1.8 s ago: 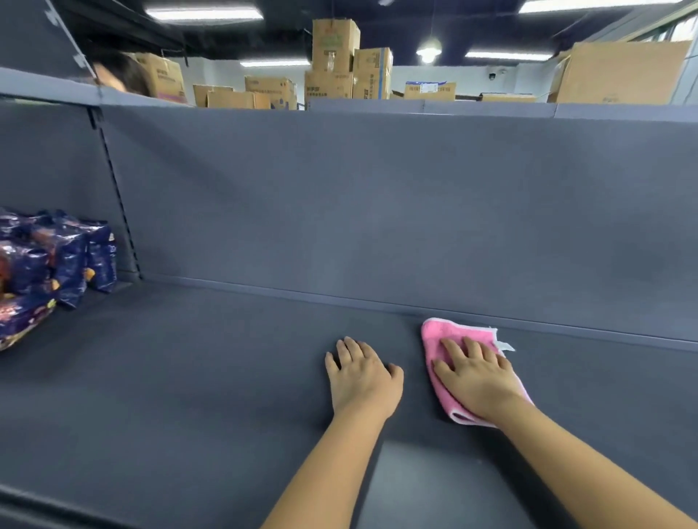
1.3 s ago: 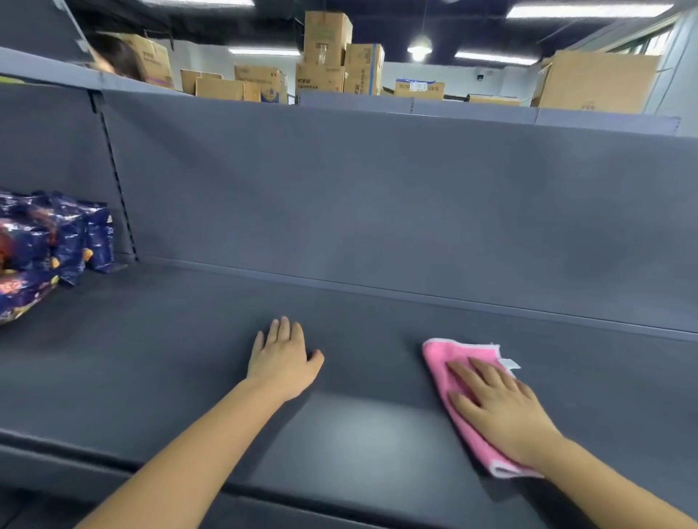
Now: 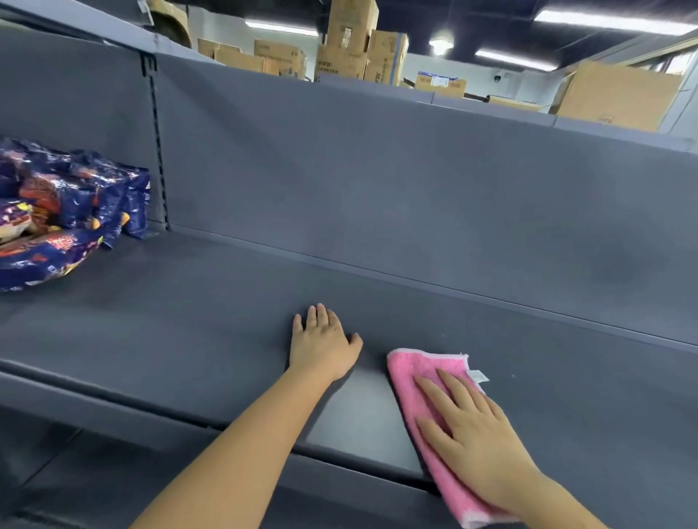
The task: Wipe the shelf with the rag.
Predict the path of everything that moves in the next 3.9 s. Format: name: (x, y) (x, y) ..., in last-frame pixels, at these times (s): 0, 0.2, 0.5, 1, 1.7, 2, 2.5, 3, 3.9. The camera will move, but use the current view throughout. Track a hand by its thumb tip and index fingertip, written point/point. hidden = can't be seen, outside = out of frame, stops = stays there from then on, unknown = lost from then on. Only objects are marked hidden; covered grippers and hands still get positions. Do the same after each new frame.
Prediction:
pink rag: (449, 431) (440, 381) (404, 389) (430, 358) (407, 326) (374, 331) (356, 299) (411, 351) (338, 351)
left hand: (352, 331)/(326, 304) (351, 333)/(325, 304) (349, 329)/(325, 304) (290, 313)/(270, 292) (312, 307)/(299, 287) (312, 307)/(300, 287) (310, 308)/(300, 286) (308, 308)/(299, 290) (239, 313)/(223, 285)
right hand: (425, 420)/(410, 366) (404, 363)/(411, 335) (371, 375)/(367, 339) (398, 345)/(405, 322) (378, 314)/(391, 305) (353, 321)/(358, 299) (331, 290)/(343, 279) (384, 334)/(397, 317) (304, 331)/(324, 313)

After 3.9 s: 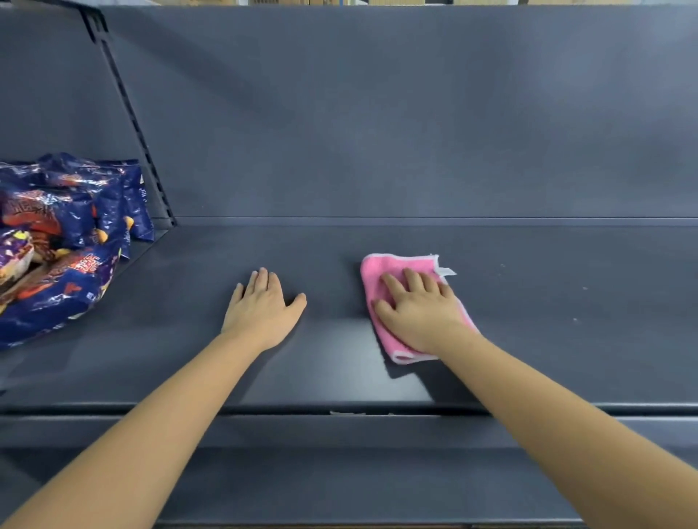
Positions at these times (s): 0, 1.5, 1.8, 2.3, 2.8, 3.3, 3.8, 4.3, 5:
pink rag: (412, 307) (370, 251) (294, 255) (384, 315) (310, 384) (221, 349) (277, 245) (237, 260) (157, 270)
left hand: (298, 293)/(268, 268) (227, 290)/(195, 267) (213, 290)/(194, 268) (212, 291)/(193, 271) (193, 304)/(179, 286) (168, 309)/(155, 286) (163, 304)/(162, 289) (171, 306)/(165, 292) (136, 299)/(141, 292)
right hand: (376, 296)/(383, 272) (348, 249)/(354, 235) (266, 253)/(274, 239) (341, 302)/(368, 278) (270, 382)/(281, 322) (165, 348)/(192, 312) (251, 244)/(262, 232) (213, 263)/(215, 243) (134, 284)/(136, 260)

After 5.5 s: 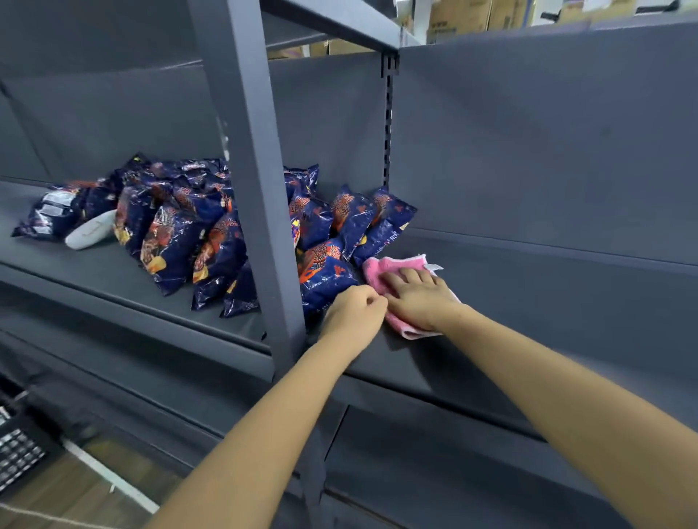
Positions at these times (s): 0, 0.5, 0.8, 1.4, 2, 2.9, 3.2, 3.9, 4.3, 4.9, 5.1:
pink rag: (406, 290) (407, 332) (400, 356) (476, 410) (394, 380) (665, 475) (587, 461) outside outside outside outside
left hand: (378, 302)/(387, 315) (376, 298)/(378, 315) (382, 295)/(373, 309) (385, 316)/(385, 310) (383, 312)/(387, 317) (373, 328)/(375, 308) (482, 396)/(462, 383) (471, 385)/(458, 365) (669, 456)/(620, 419) outside outside
right hand: (381, 292)/(383, 275) (371, 331)/(364, 304) (359, 343)/(355, 315) (433, 415)/(433, 378) (361, 411)/(355, 358) (590, 467)/(611, 422) (539, 426)/(548, 410) (671, 472)/(654, 446) outside outside outside

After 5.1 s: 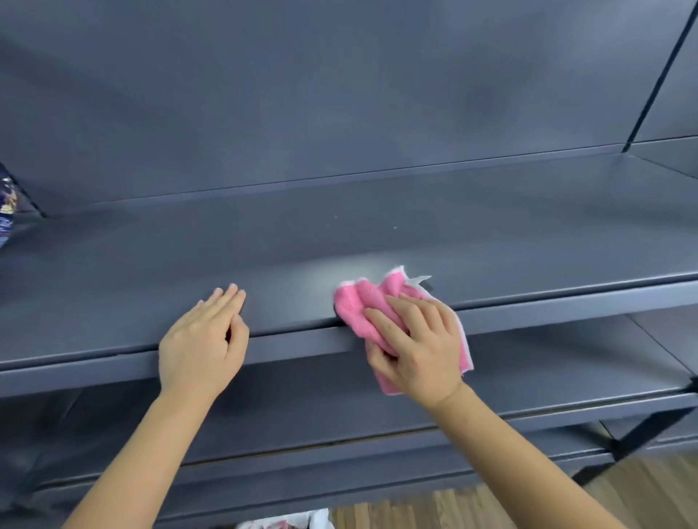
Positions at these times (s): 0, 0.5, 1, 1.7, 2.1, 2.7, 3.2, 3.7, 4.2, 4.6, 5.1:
pink rag: (400, 325) (371, 334) (442, 320) (493, 311) (605, 294) outside outside outside outside outside (631, 369)
left hand: (230, 311)/(237, 301) (233, 314)/(240, 309) (409, 305)/(404, 303) (405, 308)/(398, 308) (514, 291)/(494, 296) (583, 273)/(556, 288) (622, 278)/(585, 282) (626, 261)/(584, 278) (620, 263)/(581, 275) (680, 376)/outside (506, 352)/(481, 332)
right hand: (375, 321)/(368, 303) (345, 329)/(340, 312) (413, 302)/(412, 291) (474, 296)/(467, 284) (590, 278)/(574, 275) outside/(694, 259) outside outside outside outside (607, 343)/(596, 325)

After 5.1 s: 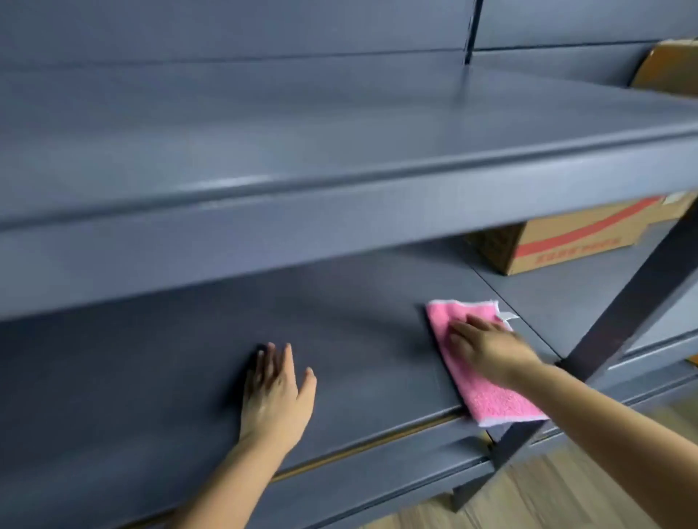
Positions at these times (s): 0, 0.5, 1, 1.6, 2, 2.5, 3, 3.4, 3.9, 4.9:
pink rag: (482, 361) (459, 320) (436, 327) (381, 349) (431, 261) (374, 294) (293, 289) (345, 284) (294, 312) (290, 368)
left hand: (306, 358)/(283, 329) (313, 356)/(278, 326) (310, 354)/(280, 325) (310, 356)/(279, 325) (321, 351)/(282, 321) (291, 351)/(265, 324) (214, 356)/(179, 335) (217, 355)/(179, 335) (165, 357)/(137, 327) (143, 366)/(112, 343)
right hand: (451, 327)/(444, 303) (428, 310)/(428, 286) (405, 319)/(400, 295) (358, 353)/(336, 318) (415, 266)/(415, 244) (352, 295)/(346, 272) (262, 294)/(261, 274) (324, 289)/(319, 267) (266, 313)/(269, 289) (250, 370)/(256, 324)

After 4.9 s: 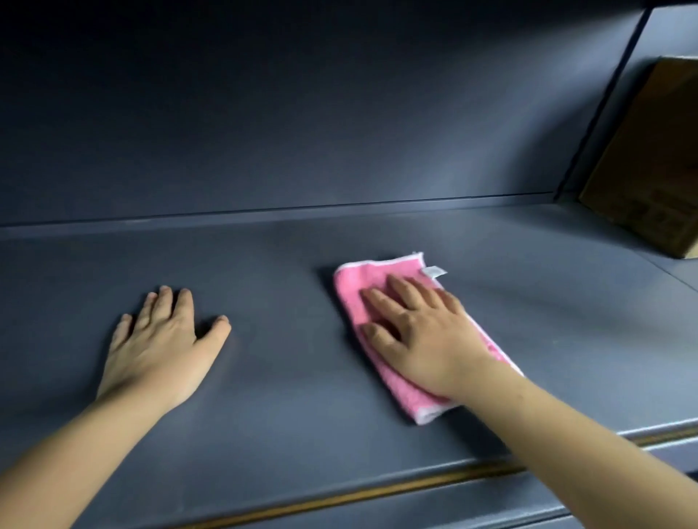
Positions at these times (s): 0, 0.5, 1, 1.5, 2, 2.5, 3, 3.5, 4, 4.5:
pink rag: (414, 333) (512, 341) (403, 357) (369, 320) (309, 295) (210, 280) (168, 268) (150, 348) (54, 444) (36, 411)
left hand: (216, 309)/(180, 277) (217, 308)/(180, 278) (219, 307)/(180, 277) (136, 309)/(114, 276) (123, 313)/(101, 282) (124, 313)/(99, 281) (132, 312)/(96, 282) (17, 353)/(20, 303) outside outside
right hand: (372, 324)/(358, 275) (482, 330)/(460, 275) (362, 348)/(353, 289) (313, 301)/(330, 268) (270, 287)/(275, 255) (168, 278)/(176, 247) (132, 275)/(140, 244) (89, 348)/(108, 300) outside/(39, 362) outside/(26, 332)

